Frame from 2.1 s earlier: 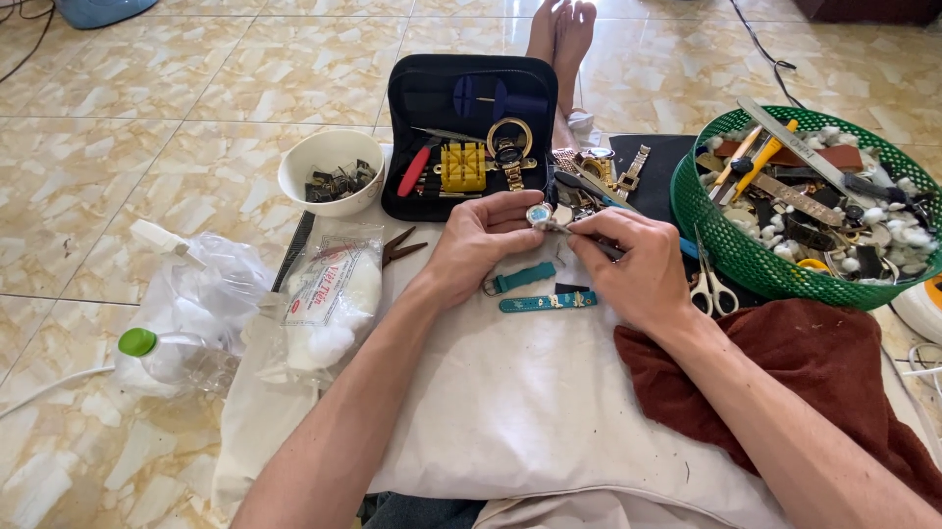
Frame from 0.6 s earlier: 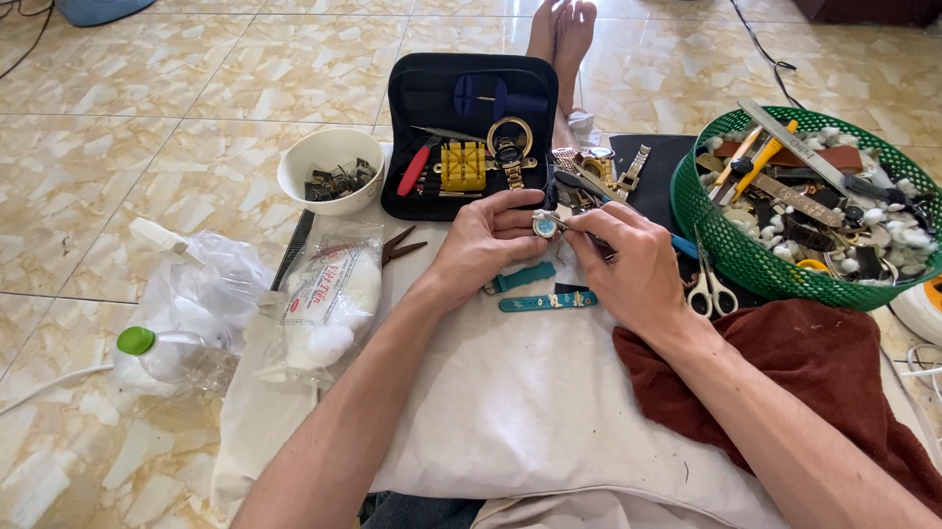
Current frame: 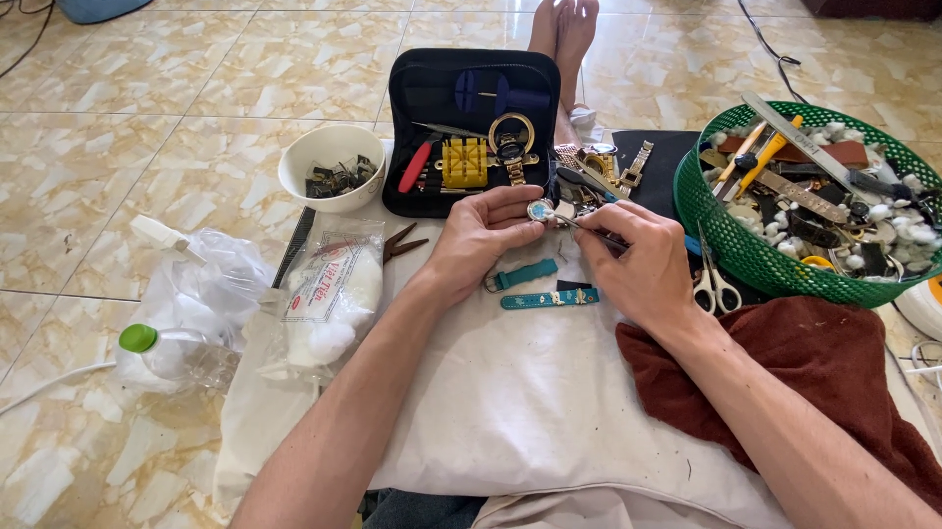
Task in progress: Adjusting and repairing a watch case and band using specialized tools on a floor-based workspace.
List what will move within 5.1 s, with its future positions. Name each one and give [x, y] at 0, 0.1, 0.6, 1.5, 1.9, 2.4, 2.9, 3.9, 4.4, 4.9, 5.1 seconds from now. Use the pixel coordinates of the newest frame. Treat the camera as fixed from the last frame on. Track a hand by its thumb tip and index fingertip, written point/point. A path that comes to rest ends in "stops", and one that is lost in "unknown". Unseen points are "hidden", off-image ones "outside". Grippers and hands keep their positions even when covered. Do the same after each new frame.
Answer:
left hand: [546, 235]/[542, 188] [549, 237]/[545, 189] [550, 249]/[548, 197] [549, 248]/[546, 198] [546, 242]/[543, 194] [548, 238]/[542, 189] [548, 242]/[544, 194] [547, 239]/[540, 186] [550, 232]/[544, 189] [550, 228]/[553, 214] [549, 226]/[555, 210]
right hand: [581, 230]/[575, 224] [583, 226]/[576, 220] [574, 228]/[568, 222] [574, 228]/[568, 222] [582, 223]/[575, 218] [589, 221]/[581, 214] [580, 222]/[570, 217] [575, 231]/[571, 230] [578, 226]/[570, 222] [592, 327]/[590, 320] [813, 471]/[806, 446]

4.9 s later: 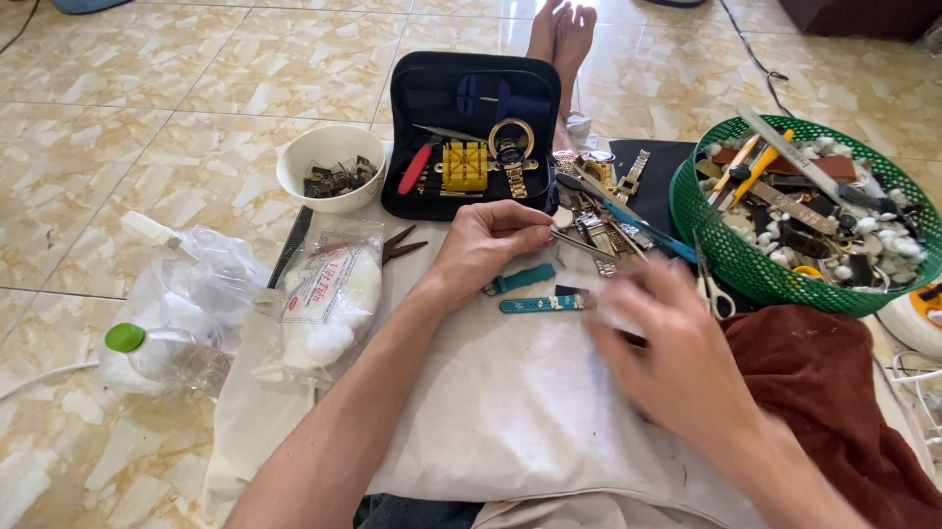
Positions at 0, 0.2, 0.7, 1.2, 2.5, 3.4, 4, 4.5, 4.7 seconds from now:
right hand: [589, 336]/[587, 329] [804, 479]/[797, 453] [871, 437]/[873, 425] [833, 447]/[846, 427] [829, 458]/[851, 431] [540, 356]/[535, 364] [563, 248]/[557, 239] [568, 250]/[563, 245] [575, 246]/[571, 241]

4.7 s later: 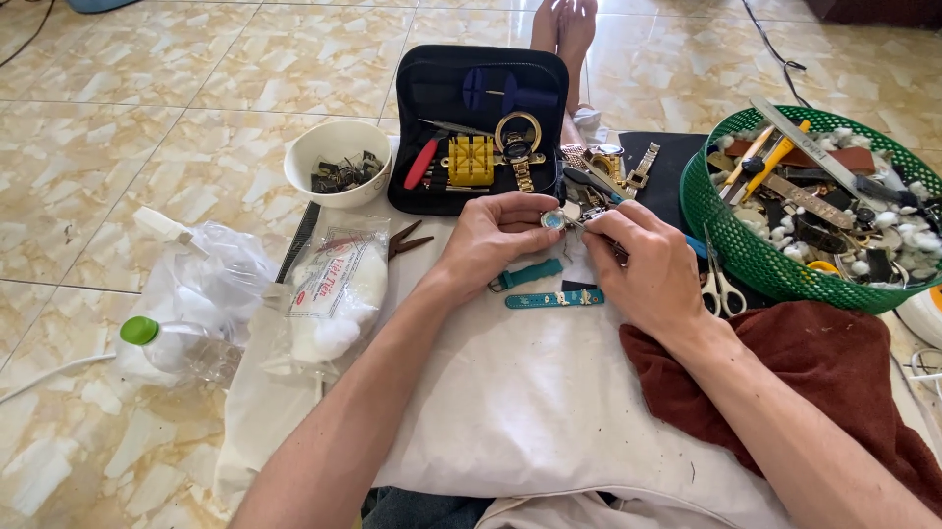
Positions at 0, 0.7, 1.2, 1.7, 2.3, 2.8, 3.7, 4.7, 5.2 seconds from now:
left hand: [562, 244]/[559, 203] [552, 213]/[553, 185] [556, 222]/[553, 186] [547, 214]/[546, 199] [558, 230]/[563, 200] stops

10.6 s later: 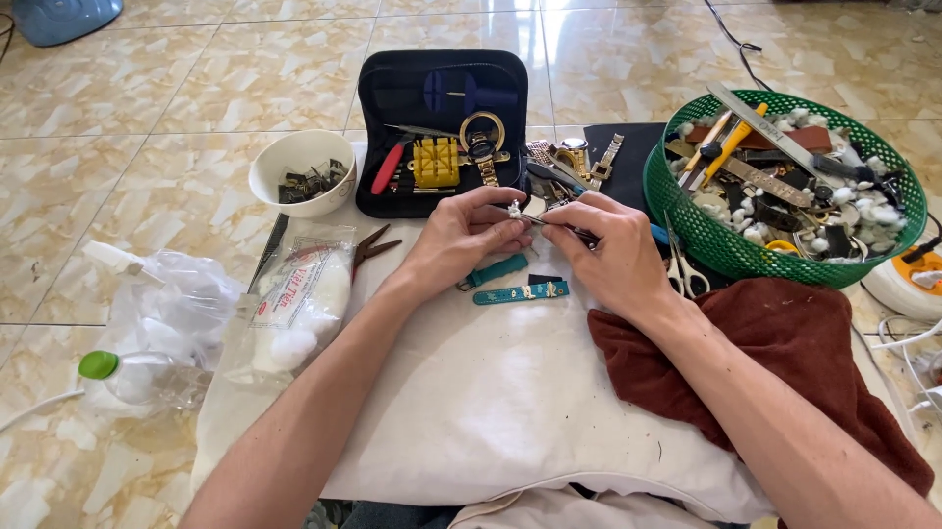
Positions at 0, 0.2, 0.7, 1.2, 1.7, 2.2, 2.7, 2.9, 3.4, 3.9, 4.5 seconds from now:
left hand: [521, 227]/[528, 192] [520, 227]/[527, 192] [520, 233]/[529, 196] [519, 234]/[528, 196] [516, 227]/[515, 194] [514, 228]/[513, 194] [514, 225]/[510, 193] [515, 226]/[509, 193] [502, 208]/[506, 190] [509, 215]/[515, 188] [510, 224]/[520, 193]

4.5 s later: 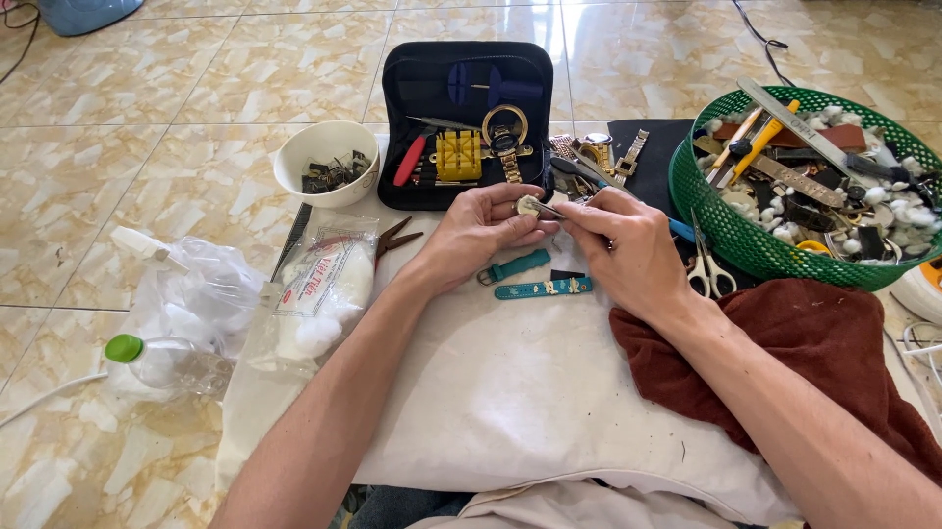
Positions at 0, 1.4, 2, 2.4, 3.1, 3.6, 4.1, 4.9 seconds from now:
small silver watch case with blue dial: [527, 207] [529, 198] [523, 195] [509, 186] hidden hidden hidden hidden
thin metal spring bar tool: [570, 222] [572, 215] [573, 213] [589, 211] hidden hidden hidden [571, 221]
short teal strap with buckle: [518, 264] [518, 264] [518, 264] [518, 264] [518, 263] [554, 224] [550, 244] [559, 194]
left hand: [533, 219]/[542, 189] [520, 181]/[530, 191] [522, 188]/[525, 183] [519, 185]/[521, 177] [522, 194]/[527, 179] [528, 205]/[534, 193] [519, 195]/[523, 185] [516, 191]/[519, 182]
right hand: [569, 224]/[552, 210] [575, 218]/[559, 204] [576, 217]/[561, 205] [591, 213]/[579, 197] [537, 270]/[529, 247] [567, 234]/[569, 222] [573, 250]/[572, 241] [583, 204]/[584, 198]

